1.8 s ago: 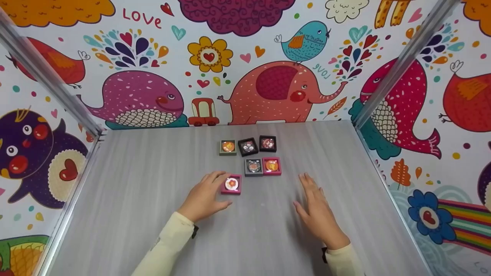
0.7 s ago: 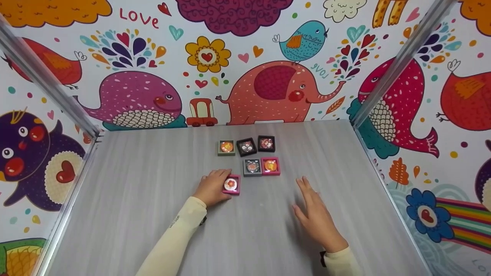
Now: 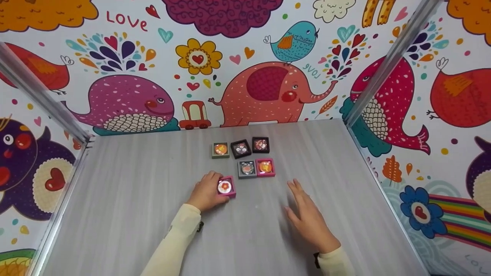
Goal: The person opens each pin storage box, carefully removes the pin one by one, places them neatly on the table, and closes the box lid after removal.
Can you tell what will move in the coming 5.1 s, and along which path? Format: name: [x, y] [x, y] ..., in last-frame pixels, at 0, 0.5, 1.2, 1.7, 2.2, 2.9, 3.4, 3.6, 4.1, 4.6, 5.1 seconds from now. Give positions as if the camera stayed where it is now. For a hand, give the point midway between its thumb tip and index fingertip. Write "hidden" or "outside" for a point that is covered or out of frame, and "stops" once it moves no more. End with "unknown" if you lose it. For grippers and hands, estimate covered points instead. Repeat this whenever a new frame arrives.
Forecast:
pink pin storage box: [226, 186] [229, 185] [230, 193] [239, 199] [244, 201] [246, 203] [246, 208] [249, 209] stops
white pin with red flower: [225, 186] [229, 184] [230, 193] [239, 199] [244, 201] [246, 203] [246, 208] [249, 209] stops
left hand: [226, 192] [231, 188] [233, 195] [242, 201] [248, 204] [250, 206] [253, 212] [255, 214] [258, 217] [260, 217] [256, 216]
right hand: [287, 199] [287, 194] [276, 197] [263, 188] [253, 190] [252, 196] [254, 202] [254, 202] [260, 208] [262, 209] [257, 204]

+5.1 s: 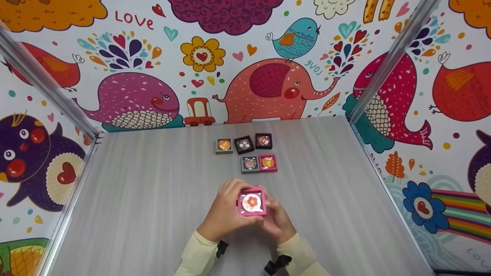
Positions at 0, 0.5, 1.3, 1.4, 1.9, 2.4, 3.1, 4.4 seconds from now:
left hand: [258, 207] [257, 204] [257, 200] [258, 199] [257, 195] [248, 193] [243, 195] [244, 201]
right hand: [258, 196] [257, 196] [256, 196] [256, 196] [258, 193] [258, 191] [261, 192] [251, 207]

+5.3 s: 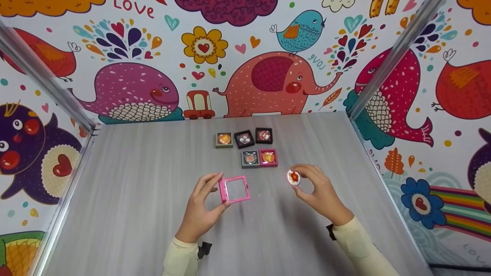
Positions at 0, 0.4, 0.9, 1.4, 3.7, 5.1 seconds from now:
pink pin storage box: [234, 189] [232, 188] [229, 188] [225, 187] stops
white pin with red flower: [293, 177] [297, 182] [300, 185] stops
left hand: [227, 191] [224, 190] [220, 190] [216, 187] [208, 191] [196, 199]
right hand: [290, 182] [295, 188] [297, 189] [299, 191] unknown

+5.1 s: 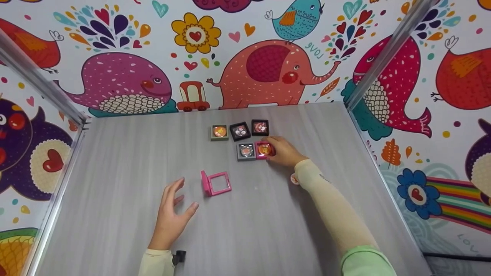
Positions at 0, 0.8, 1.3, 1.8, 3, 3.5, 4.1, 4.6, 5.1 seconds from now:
pink pin storage box: [265, 150] [267, 150] [259, 177] [253, 186] [242, 190] [246, 192] [244, 196] [240, 199] [241, 202]
round orange pin: [265, 150] [267, 149] [260, 176] [254, 185] [243, 189] [246, 192] [243, 195] [241, 198] [241, 202]
left hand: [191, 194] [192, 194] [197, 195] [198, 190] [237, 194] [240, 196] [248, 199] [250, 202] [251, 207]
right hand: [263, 153] [266, 155] [258, 183] [252, 192] [251, 186] [255, 186] [252, 190] [249, 192] [249, 198]

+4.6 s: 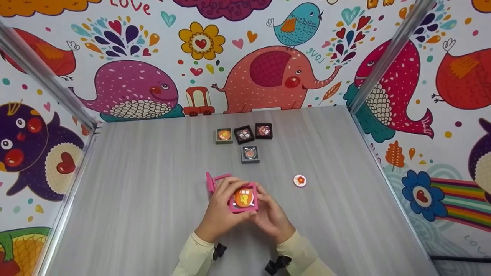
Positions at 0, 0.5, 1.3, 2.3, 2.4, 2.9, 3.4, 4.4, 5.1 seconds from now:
pink pin storage box: [243, 198] [244, 201] [243, 201] [243, 203] [243, 202] [248, 197] [248, 199] [240, 201] [183, 193]
round orange pin: [244, 197] [244, 201] [244, 201] [241, 203] [240, 203] [250, 196] [252, 198] [249, 201] [294, 164]
left hand: [253, 201] [254, 205] [254, 203] [253, 204] [252, 203] [239, 197] [237, 197] [234, 198] [174, 195]
right hand: [252, 191] [252, 197] [250, 195] [251, 197] [251, 197] [256, 193] [256, 193] [246, 203] [292, 168]

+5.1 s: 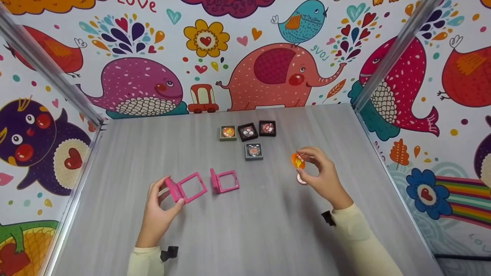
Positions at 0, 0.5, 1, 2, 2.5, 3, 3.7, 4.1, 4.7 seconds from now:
round orange pin: [298, 161] [291, 164] [284, 174] stops
gray storage box with pin: [253, 151] [253, 151] [253, 151] [253, 151] [252, 151] [257, 158] [251, 177] [243, 189] [249, 190]
left hand: [178, 191] [180, 193] [183, 192] [171, 202] [167, 206] [169, 205] [202, 189] [244, 189] [250, 191]
right hand: [296, 165] [287, 168] [281, 177] [261, 157] [255, 152] [262, 159] [257, 179] [249, 190] [258, 181]

